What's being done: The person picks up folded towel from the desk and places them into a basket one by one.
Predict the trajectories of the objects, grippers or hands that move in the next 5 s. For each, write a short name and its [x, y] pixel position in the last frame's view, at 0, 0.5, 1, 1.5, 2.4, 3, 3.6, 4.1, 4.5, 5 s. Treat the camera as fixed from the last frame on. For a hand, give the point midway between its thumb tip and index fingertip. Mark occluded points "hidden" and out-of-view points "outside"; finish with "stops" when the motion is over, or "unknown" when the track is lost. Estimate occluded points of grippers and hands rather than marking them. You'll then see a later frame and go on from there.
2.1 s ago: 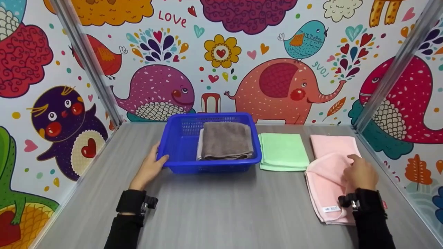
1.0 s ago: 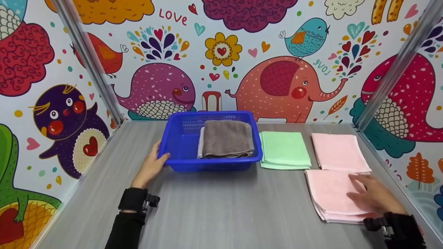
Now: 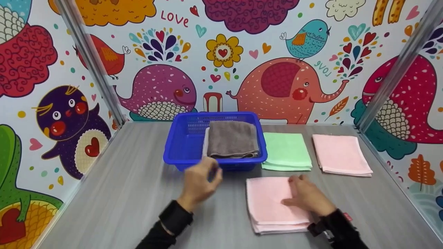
folded pink towel: [278, 204] [250, 205] [249, 205] [249, 206] [250, 207] [250, 196] [217, 153] [196, 139] [191, 144] [195, 147]
left hand: [216, 171] [236, 197] [234, 197] [233, 199] [238, 200] [236, 187] [204, 154] [181, 140] [181, 139] [187, 151]
right hand: [285, 196] [258, 196] [261, 196] [260, 196] [259, 198] [262, 182] [231, 143] [206, 136] [199, 144] [203, 147]

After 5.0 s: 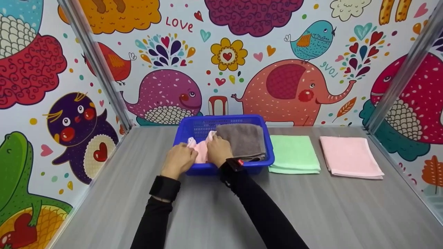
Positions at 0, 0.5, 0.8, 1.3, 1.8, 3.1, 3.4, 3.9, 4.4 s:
folded green towel: [294, 154] [294, 154] [294, 154] [294, 154] [290, 158] [296, 185] [297, 187] [299, 195] [277, 203]
left hand: [193, 155] [193, 156] [199, 150] [203, 158] [203, 159] [201, 158] [200, 159] [208, 155] [246, 189]
right hand: [209, 151] [207, 153] [209, 143] [283, 135] [289, 159] [311, 180] [312, 182] [310, 187] [287, 193]

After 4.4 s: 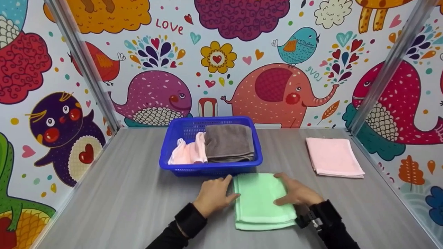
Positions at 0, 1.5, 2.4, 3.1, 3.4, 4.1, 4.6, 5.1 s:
folded green towel: [264, 201] [250, 204] [248, 193] [214, 155] [198, 145] [188, 143] stops
left hand: [235, 189] [238, 196] [236, 187] [202, 155] [183, 146] [174, 146] [179, 150] [183, 155]
right hand: [274, 193] [257, 194] [257, 191] [226, 155] [212, 147] [199, 144] [201, 147] [203, 154]

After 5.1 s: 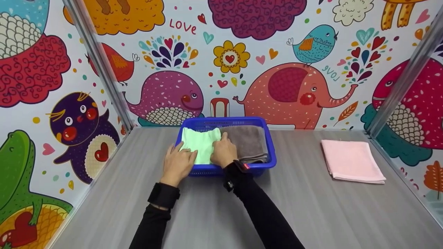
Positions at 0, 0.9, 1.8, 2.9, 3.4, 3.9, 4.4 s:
folded pink towel: [352, 161] [352, 161] [352, 161] [352, 161] [351, 160] [328, 159] [297, 155]
right hand: [215, 154] [212, 148] [213, 155] [338, 157] [341, 169] [318, 167] [290, 163]

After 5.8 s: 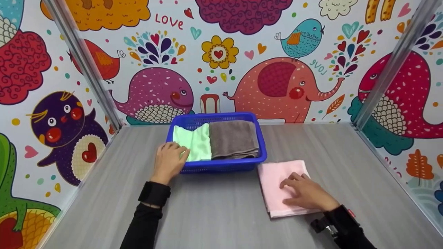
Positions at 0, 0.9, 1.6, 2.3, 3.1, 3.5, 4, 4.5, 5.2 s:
folded pink towel: [287, 188] [256, 201] [258, 201] [260, 203] [252, 176] [223, 150] [200, 137] [196, 138] [195, 141]
left hand: [188, 153] [191, 152] [243, 196] [247, 202] [236, 181] [207, 155] [183, 142] [181, 146] [183, 149]
right hand: [282, 198] [251, 209] [268, 188] [267, 190] [264, 163] [238, 139] [214, 128] [209, 137] [207, 143]

